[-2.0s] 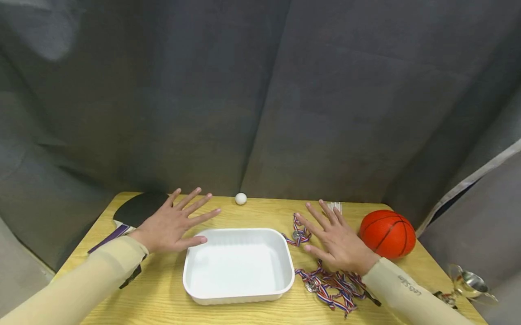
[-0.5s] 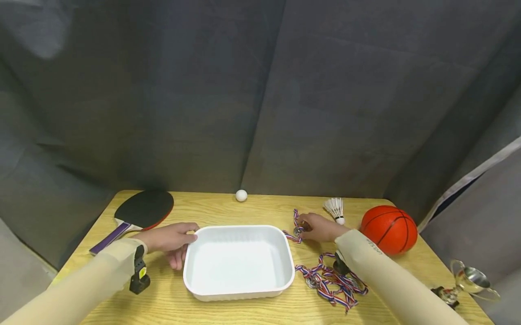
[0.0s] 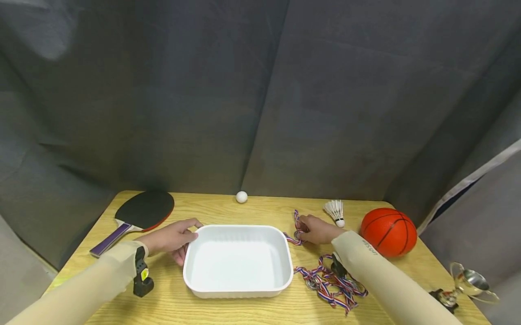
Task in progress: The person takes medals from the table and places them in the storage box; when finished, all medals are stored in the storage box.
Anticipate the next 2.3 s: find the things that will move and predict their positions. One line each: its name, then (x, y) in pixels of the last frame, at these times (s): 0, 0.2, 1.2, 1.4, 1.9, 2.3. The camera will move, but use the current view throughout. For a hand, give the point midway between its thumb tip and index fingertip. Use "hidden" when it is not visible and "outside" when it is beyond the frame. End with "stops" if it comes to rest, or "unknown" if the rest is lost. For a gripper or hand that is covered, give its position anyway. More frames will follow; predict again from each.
silver medal with striped ribbon: (298, 233) (299, 233) (299, 236) (299, 237) (299, 218) (282, 196)
right hand: (304, 232) (304, 235) (306, 234) (306, 234) (309, 214) (296, 195)

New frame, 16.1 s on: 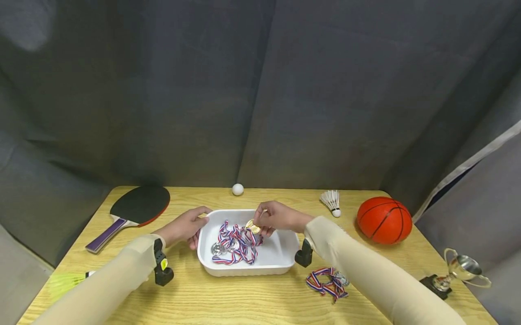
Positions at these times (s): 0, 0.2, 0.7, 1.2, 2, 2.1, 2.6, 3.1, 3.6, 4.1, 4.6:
gold medal with striped ribbon: (252, 228) (249, 237) (247, 245) stops
silver medal with striped ribbon: (339, 281) (339, 281) (339, 281) (339, 281) (339, 281) (339, 281) (339, 281) (337, 270) (337, 271) (335, 235) (330, 184)
right hand: (264, 222) (260, 231) (257, 239) (257, 240) (290, 227) (307, 231) (345, 268) (346, 275) (345, 270) (349, 237) (344, 185)

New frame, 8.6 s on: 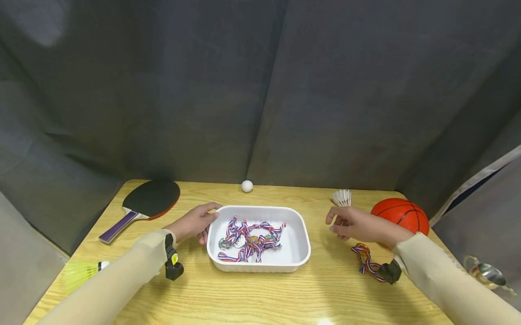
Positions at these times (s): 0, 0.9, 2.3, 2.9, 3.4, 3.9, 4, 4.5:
gold medal with striped ribbon: (361, 250) (361, 249) (358, 245) (345, 213) (306, 200) (281, 217) (280, 218) (284, 235)
right hand: (333, 227) (366, 246) (361, 243) (349, 213) (312, 201) (289, 215) (289, 215) (290, 228)

